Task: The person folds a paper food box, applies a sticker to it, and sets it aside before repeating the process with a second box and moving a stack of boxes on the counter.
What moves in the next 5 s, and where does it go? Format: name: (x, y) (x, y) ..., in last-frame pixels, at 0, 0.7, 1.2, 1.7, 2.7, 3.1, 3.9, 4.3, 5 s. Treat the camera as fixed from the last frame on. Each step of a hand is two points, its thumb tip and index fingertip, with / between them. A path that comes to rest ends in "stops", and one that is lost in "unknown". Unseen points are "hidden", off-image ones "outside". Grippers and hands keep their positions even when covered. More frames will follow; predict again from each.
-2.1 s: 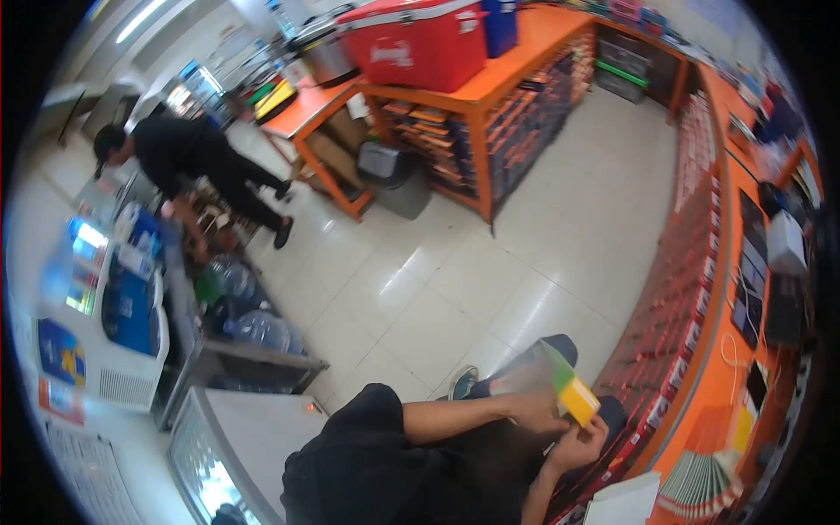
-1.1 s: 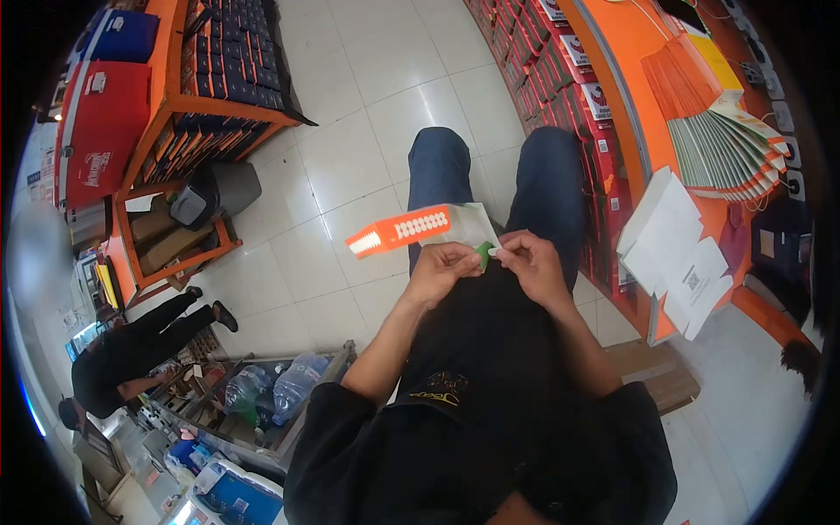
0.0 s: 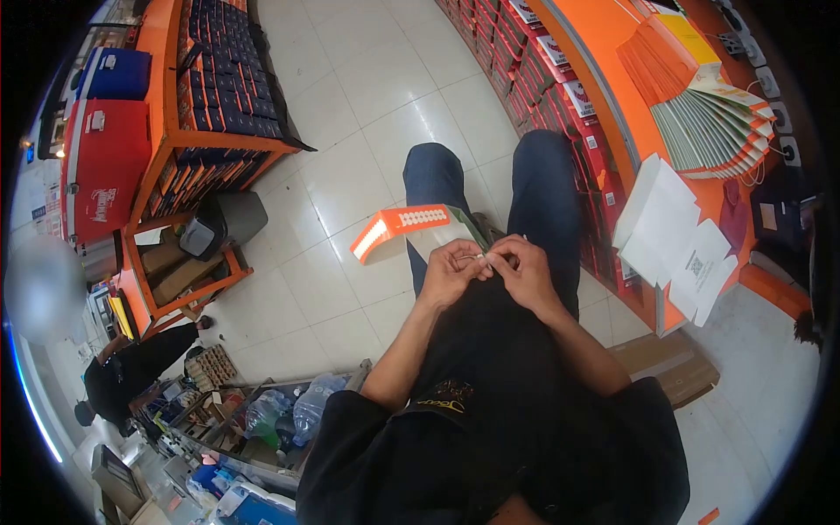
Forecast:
orange, green and white paper food box: (427, 232) (433, 229) (424, 258) (437, 254) (438, 225) (434, 230) (444, 235) (452, 238) (455, 231)
left hand: (483, 261)/(483, 254) (461, 233)/(456, 221) (463, 240)/(468, 226) (441, 246)/(452, 226) (481, 236)/(484, 228) (477, 236)/(478, 224) (490, 237)/(490, 231) (489, 233)/(483, 223) (493, 230)/(482, 219)
right hand: (490, 258)/(492, 255) (483, 255)/(492, 244) (492, 231)/(495, 228) (498, 237)/(506, 239) (504, 227)/(506, 228) (504, 231)/(505, 232) (508, 226)/(514, 227) (511, 223)/(515, 225) (501, 222)/(506, 223)

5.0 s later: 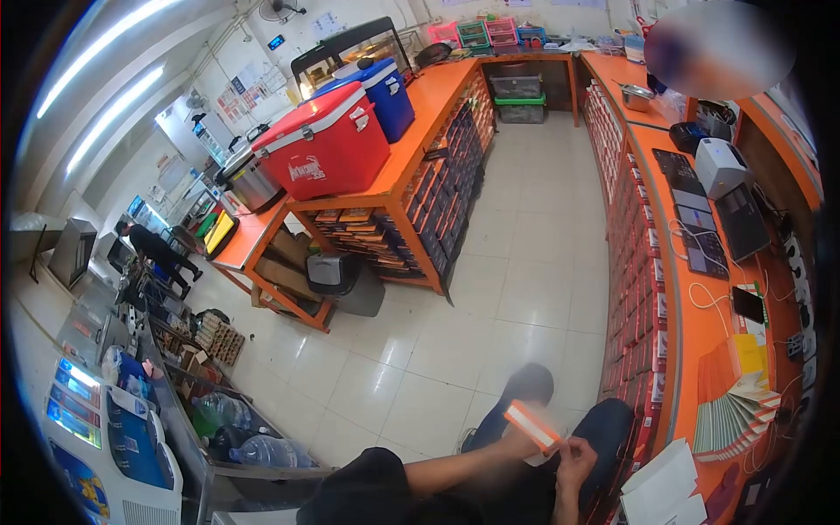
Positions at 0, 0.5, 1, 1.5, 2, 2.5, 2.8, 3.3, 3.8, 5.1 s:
orange, green and white paper food box: (533, 430) (542, 422) (565, 397) (552, 396) (562, 391) (542, 417) (559, 444) (543, 457) (544, 460) (568, 441)
left hand: (558, 442)/(554, 433) (565, 437)/(566, 428) (560, 425)/(567, 415) (558, 429)/(567, 423) (558, 425)/(567, 416) (555, 382)/(560, 365) (562, 396)/(575, 402) (549, 407)/(552, 416) (560, 406)/(557, 422) (558, 402)/(570, 416)
right hand: (563, 442)/(565, 444) (568, 434)/(568, 433) (556, 415)/(565, 420) (553, 422)/(559, 424) (568, 417)/(561, 422) (555, 433)/(563, 443) (600, 406)/(591, 423) (579, 413)/(574, 429) (582, 418)/(574, 432) (584, 434)/(587, 439)

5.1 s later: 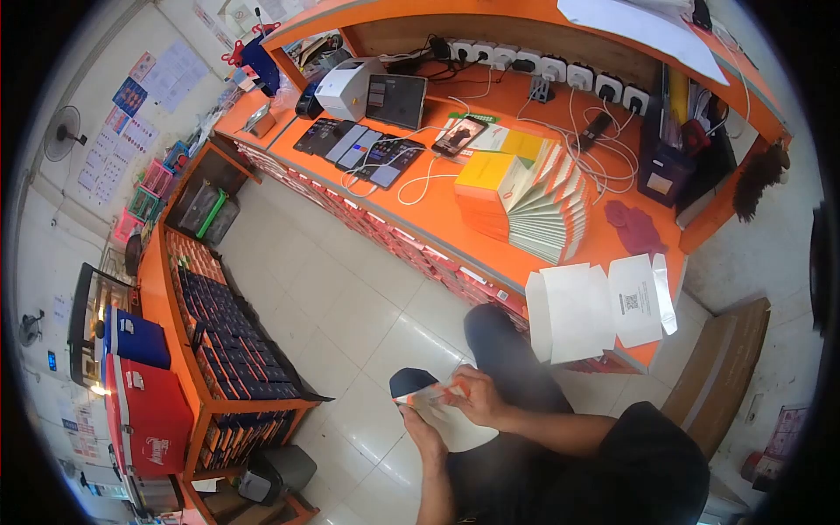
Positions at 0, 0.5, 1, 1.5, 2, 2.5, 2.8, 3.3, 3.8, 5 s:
orange, green and white paper food box: (444, 412) (443, 371) (485, 151) (519, 173) stops
orange, green and white paper food box blank: (598, 307) (598, 307) (598, 307) (598, 308) (597, 305) (591, 304) (604, 341) (506, 335) (433, 376) (397, 402)
stack of flat white box blanks: (598, 310) (598, 310) (598, 310) (599, 310) (596, 309) (592, 312) (606, 374) (576, 340) stops
left hand: (399, 407)/(426, 394) (442, 390)/(451, 371) (492, 169)/(464, 157) (523, 233)/(505, 206) (612, 334)/(596, 305) (624, 315)/(602, 311) (630, 314)/(625, 322) (461, 409)/(452, 401) (428, 405)/(432, 390) (403, 404)/(397, 406)
right hand: (440, 399)/(454, 391) (469, 365)/(487, 359) (622, 319)/(633, 309) (649, 324)/(674, 308) (642, 327)/(658, 303) (654, 314)/(661, 302) (618, 353)/(616, 317) (569, 339)/(570, 317) (440, 404)/(432, 376) (425, 406)/(418, 396)

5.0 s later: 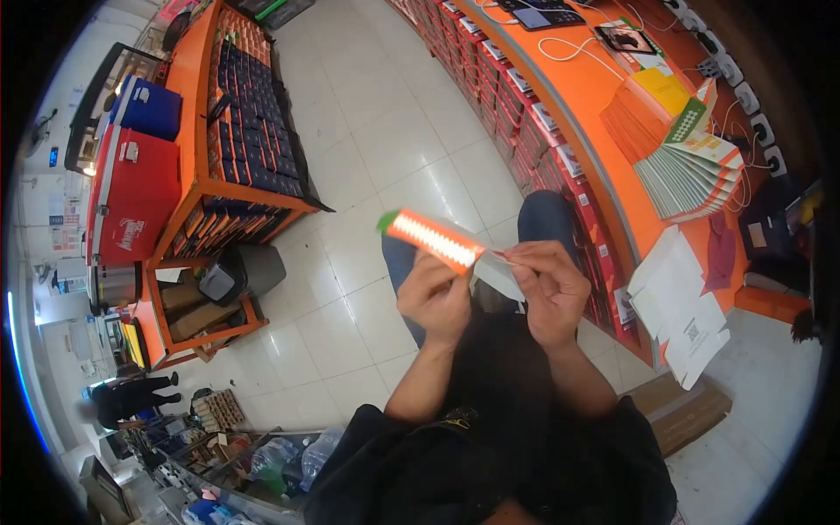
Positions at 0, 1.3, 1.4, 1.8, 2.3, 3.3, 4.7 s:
orange, green and white paper food box blank: (453, 249) (466, 277) (466, 274) (458, 263) (432, 261) (427, 265) (440, 257)
left hand: (473, 258)/(466, 257) (474, 258)/(477, 248) (477, 263)/(479, 246) (476, 271)/(482, 254) (464, 253)/(470, 254) (486, 314)/(487, 313) (485, 312)/(487, 305)
right hand: (509, 276)/(510, 260) (494, 270)/(497, 267) (496, 273)/(499, 267) (482, 278)/(494, 276) (505, 268)/(515, 272) (494, 303)/(496, 302) (490, 306)/(499, 303)

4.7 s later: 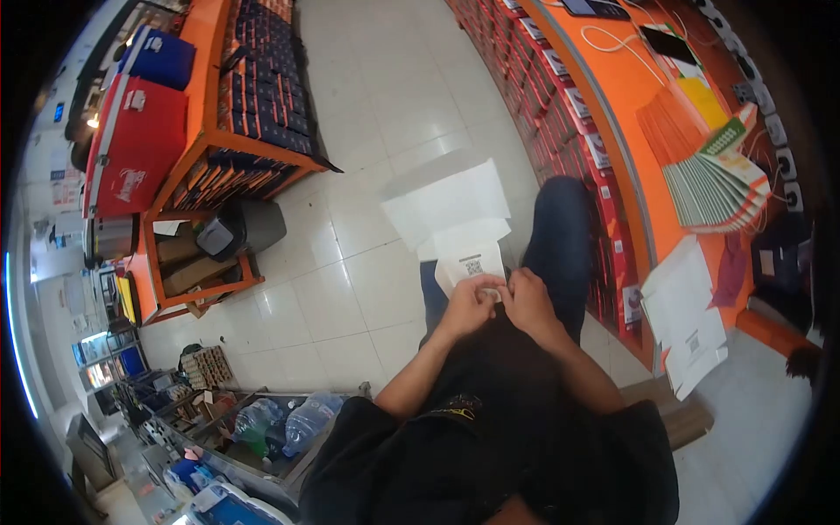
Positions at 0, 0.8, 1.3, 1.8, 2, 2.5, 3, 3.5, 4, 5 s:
orange, green and white paper food box blank: (457, 230) (478, 261) (492, 269) (485, 275) (481, 275) (482, 280) (497, 283) (489, 286) (502, 272) (492, 269)
left hand: (497, 292)/(500, 285) (491, 266)/(492, 266) (503, 270)/(503, 269) (502, 268)/(504, 268) (498, 264)/(504, 265) (503, 265)/(505, 255) (522, 256)/(519, 254) (517, 263)/(515, 257) (485, 194)/(488, 204) (519, 236)/(519, 220)
right hand: (504, 287)/(513, 285) (519, 241)/(520, 240) (520, 244)/(519, 243) (517, 252)/(515, 254) (515, 255)/(514, 255) (517, 259)/(521, 261) (529, 250)/(530, 254) (524, 262)/(527, 260) (538, 248)/(541, 251) (541, 215)/(538, 211)

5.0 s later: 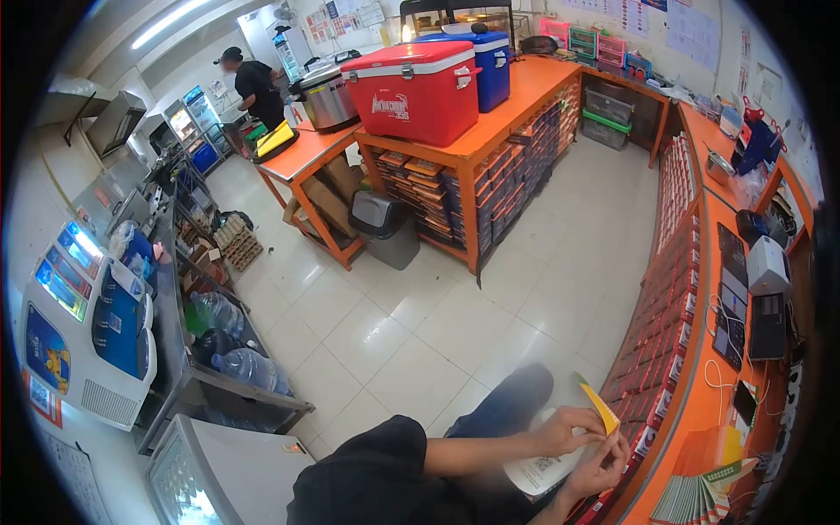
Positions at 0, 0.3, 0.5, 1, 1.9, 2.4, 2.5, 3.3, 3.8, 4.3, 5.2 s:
orange, green and white paper food box blank: (562, 444) (557, 452) (554, 454) (554, 456) (561, 445) (562, 461) (552, 464) (545, 464) (559, 460) (560, 440) (556, 406)
left hand: (597, 438)/(605, 430) (595, 438)/(603, 431) (594, 440)/(603, 433) (591, 439)/(593, 438) (584, 437)/(588, 436) (584, 450)/(589, 444) (580, 452)/(587, 445) (577, 458)/(585, 451) (573, 456)/(576, 455) (575, 447)/(581, 444) (590, 423)/(584, 423)
right hand: (612, 438)/(611, 436) (608, 439)/(609, 434) (605, 439)/(603, 434) (596, 443)/(596, 447) (597, 440)/(600, 437) (595, 448)/(597, 447) (595, 448)/(597, 451) (582, 454)/(585, 455) (585, 456)/(588, 459) (582, 454)/(583, 456) (567, 457)/(575, 455)

